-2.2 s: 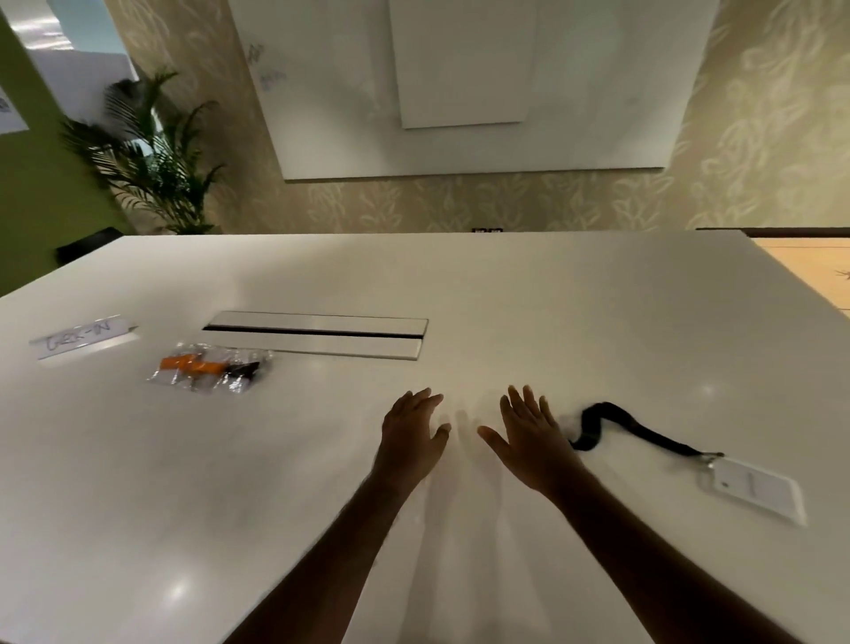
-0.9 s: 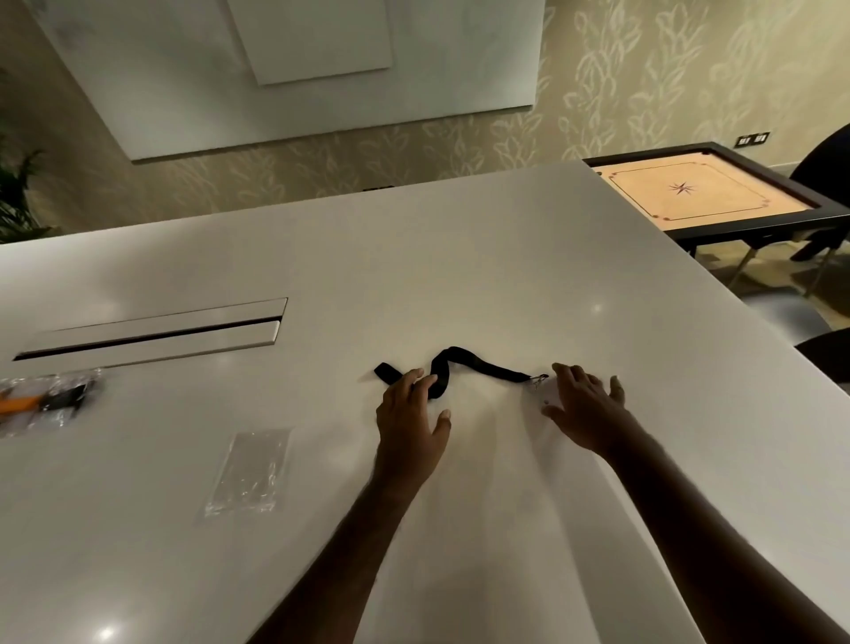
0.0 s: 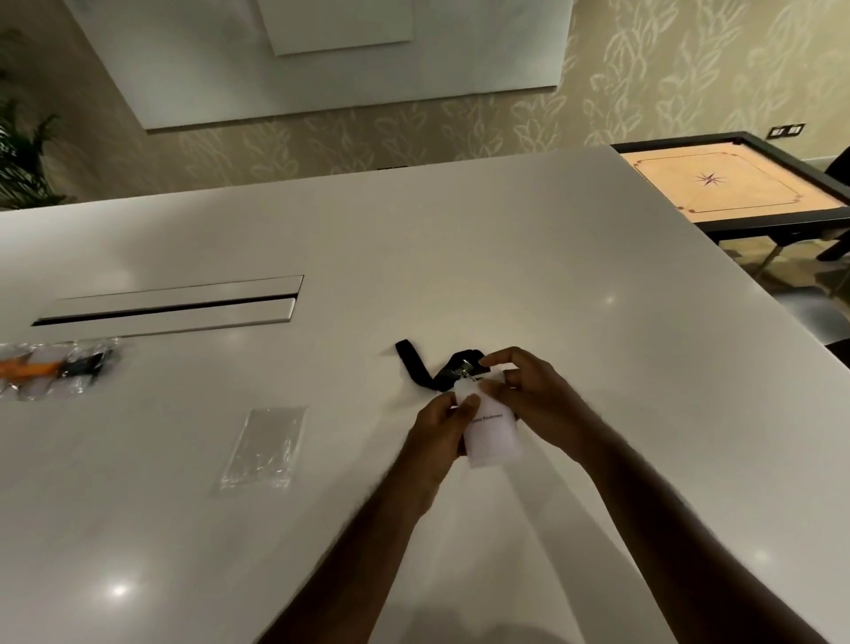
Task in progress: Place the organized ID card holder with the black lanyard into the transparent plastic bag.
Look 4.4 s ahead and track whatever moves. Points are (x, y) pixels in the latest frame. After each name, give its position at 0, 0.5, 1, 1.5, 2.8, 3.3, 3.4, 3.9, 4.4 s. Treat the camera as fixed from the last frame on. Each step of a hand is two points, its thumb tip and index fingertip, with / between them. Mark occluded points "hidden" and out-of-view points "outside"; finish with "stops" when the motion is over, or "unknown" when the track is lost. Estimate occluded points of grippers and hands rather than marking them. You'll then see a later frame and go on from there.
ID card holder with black lanyard: (487, 418) (438, 425) (388, 403) (378, 381) (356, 342) (376, 369) (375, 378) (387, 374) (338, 317)
left hand: (474, 396)/(479, 395) (430, 391)/(444, 393) (372, 372)/(386, 386) (372, 389)/(374, 366) (348, 350)/(351, 334) (369, 370)/(380, 355) (372, 374)/(382, 362) (356, 372)/(361, 351) (324, 322)/(316, 308)
right hand: (484, 378)/(483, 367) (455, 404)/(434, 383) (427, 378)/(424, 387) (449, 350)/(440, 360) (388, 346)/(378, 369) (381, 291)/(362, 309) (385, 285)/(366, 299) (414, 322)/(396, 320) (374, 386)/(366, 383)

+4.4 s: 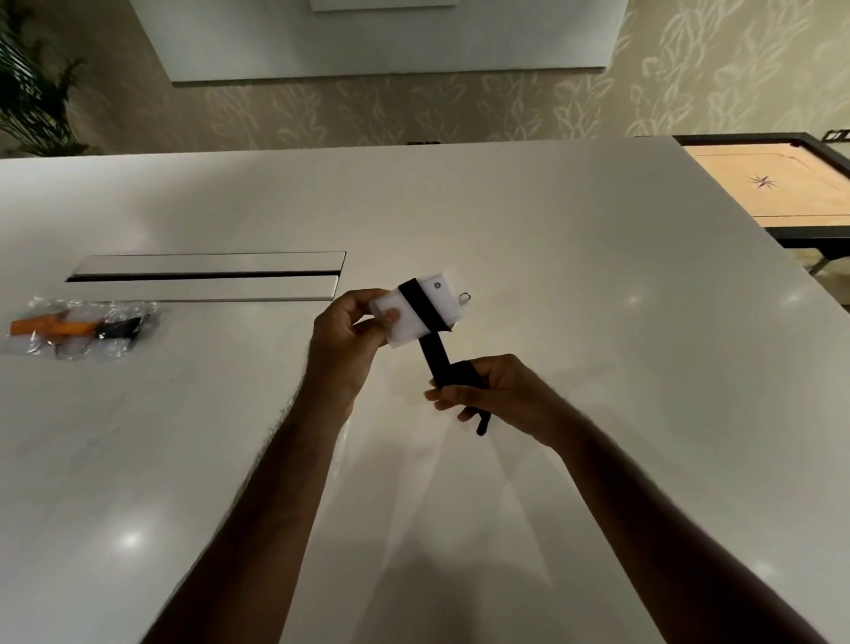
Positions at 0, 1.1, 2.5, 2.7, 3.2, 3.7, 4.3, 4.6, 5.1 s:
ID card holder with black lanyard: (418, 309) (450, 357) (449, 322) (435, 316) (439, 338) (440, 347) (443, 380) (432, 380) (409, 409)
left hand: (392, 311)/(384, 295) (425, 348)/(431, 334) (424, 317)/(422, 300) (409, 312)/(407, 294) (415, 330)/(415, 313) (415, 343)/(418, 325) (418, 373)/(422, 357) (404, 378)/(402, 359) (347, 413)/(346, 388)
right hand: (443, 384)/(431, 379) (462, 270)/(446, 276) (452, 368)/(443, 343) (451, 363)/(456, 344) (457, 338)/(448, 328) (451, 340)/(443, 323) (449, 340)/(448, 347) (428, 365)/(421, 350) (404, 397)/(412, 380)

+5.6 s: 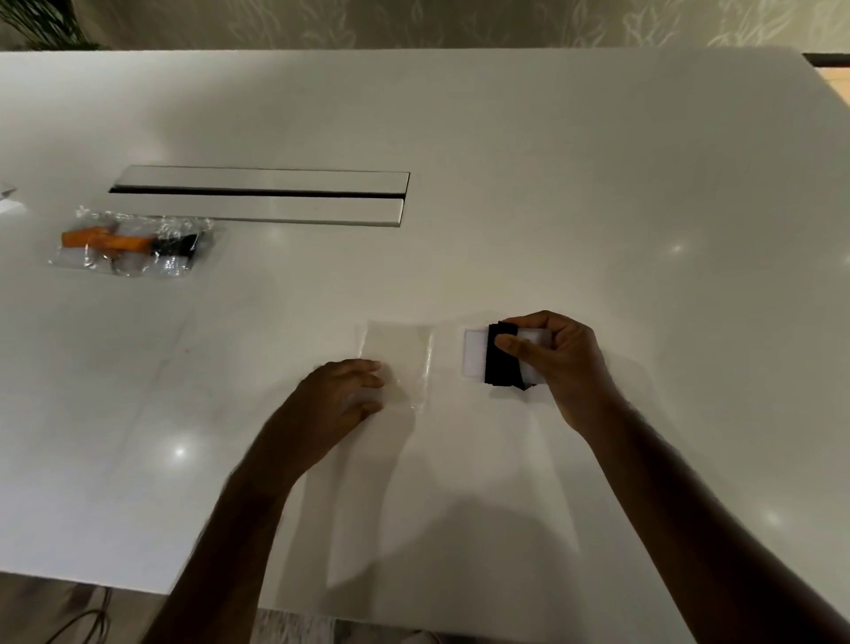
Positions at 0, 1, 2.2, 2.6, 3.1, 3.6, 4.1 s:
ID card holder with black lanyard: (503, 356) (545, 386) (586, 360) (581, 366) (568, 361) stops
small transparent plastic bag: (393, 365) (535, 352) (624, 343) (631, 344) (631, 329) (631, 334) (634, 355)
left hand: (378, 406)/(382, 385) (479, 374)/(471, 378) (535, 375)/(541, 373) (541, 359)/(541, 360) (554, 360)/(548, 359) (560, 368)/(554, 367) (561, 371)/(554, 368)
right hand: (502, 337)/(507, 325) (535, 362)/(538, 351) (581, 333)/(590, 332) (575, 341)/(588, 340) (571, 335)/(582, 337) (569, 335)/(581, 328) (561, 346)/(577, 337)

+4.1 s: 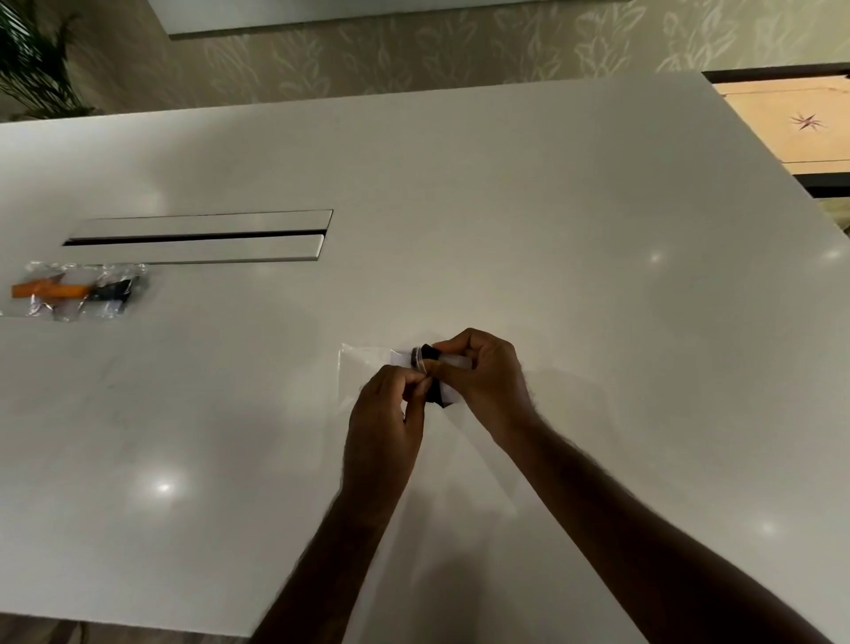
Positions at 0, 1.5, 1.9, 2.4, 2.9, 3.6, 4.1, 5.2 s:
ID card holder with black lanyard: (428, 373) (419, 374) (410, 374) (405, 380) (400, 374) (404, 375) (406, 382) (405, 399)
small transparent plastic bag: (380, 368) (411, 378) (409, 378) (409, 383) (404, 376) (405, 375) (406, 382) (404, 396)
left hand: (423, 386)/(416, 384) (427, 380)/(422, 350) (424, 380)/(415, 349) (430, 399)/(418, 367) (428, 387)/(411, 361) (428, 376)/(413, 358) (421, 368)/(413, 353) (408, 359)/(397, 357)

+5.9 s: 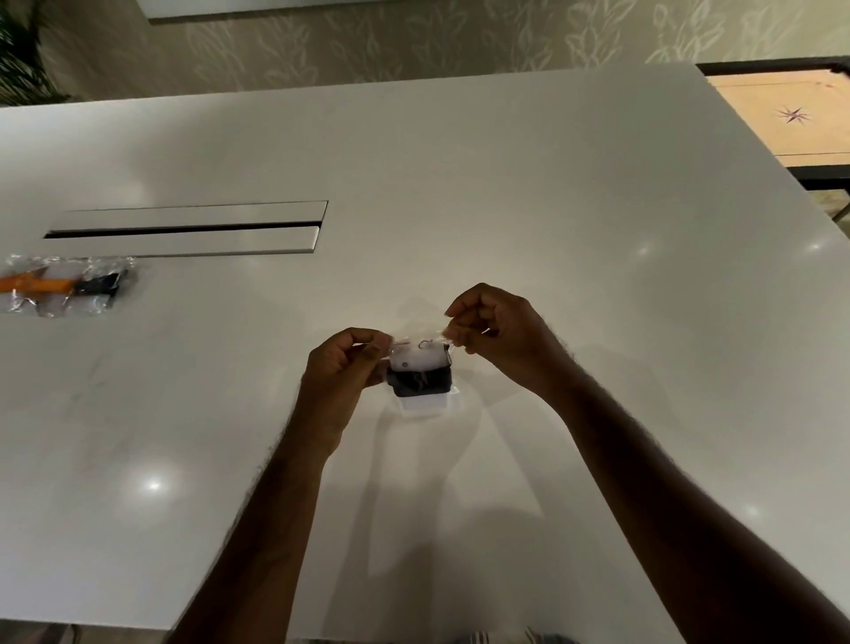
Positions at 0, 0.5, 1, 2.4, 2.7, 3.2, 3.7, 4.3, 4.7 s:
ID card holder with black lanyard: (421, 380) (418, 381) (411, 377) (422, 380) (420, 376) (426, 375) (436, 373) (455, 385) (471, 393)
small transparent plastic bag: (422, 376) (418, 375) (410, 369) (422, 375) (420, 370) (428, 370) (436, 368) (457, 380) (471, 387)
left hand: (380, 340)/(389, 337) (399, 355)/(401, 348) (395, 379)/(375, 364) (387, 363)/(368, 351) (383, 343)/(382, 332) (386, 335)/(390, 340) (398, 331)/(397, 338) (443, 346)/(439, 343) (454, 354)/(456, 351)
right hand: (450, 331)/(452, 319) (443, 334)/(445, 322) (434, 332)/(434, 315) (429, 363)/(427, 328) (444, 339)/(446, 344) (453, 330)/(456, 338) (463, 329)/(466, 336) (475, 338)/(474, 345) (491, 346)/(489, 353)

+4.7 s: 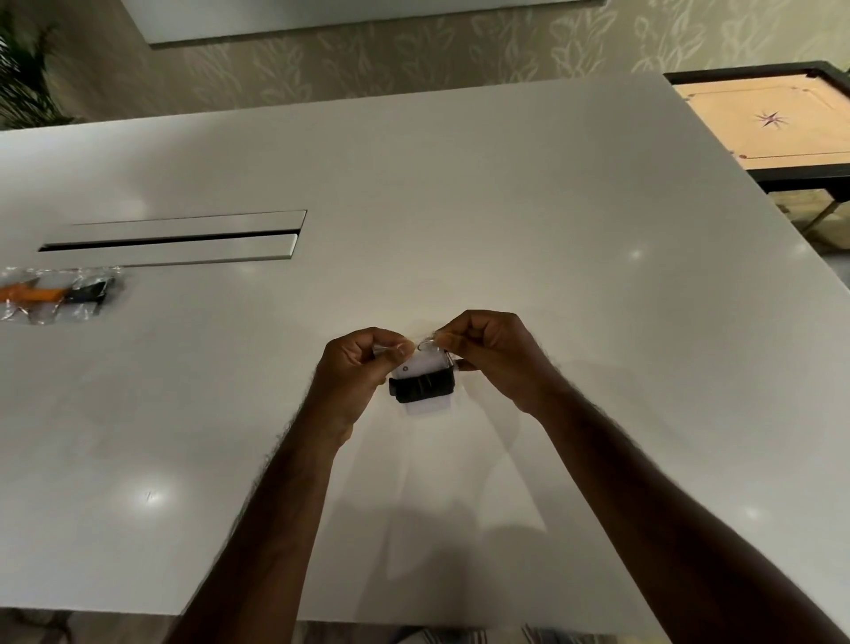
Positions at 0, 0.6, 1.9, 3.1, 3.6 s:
ID card holder with black lanyard: (422, 382) (441, 384) (329, 367) (123, 296) (104, 287)
small transparent plastic bag: (422, 377) (442, 380) (328, 362) (124, 293) (104, 286)
left hand: (406, 346)/(407, 343) (410, 347)/(417, 341) (302, 347)/(307, 337) (94, 297)/(96, 289) (87, 292)/(86, 284)
right hand: (440, 337)/(439, 345) (469, 335)/(465, 340) (350, 357)/(356, 340) (143, 302)/(154, 295) (116, 294)/(108, 286)

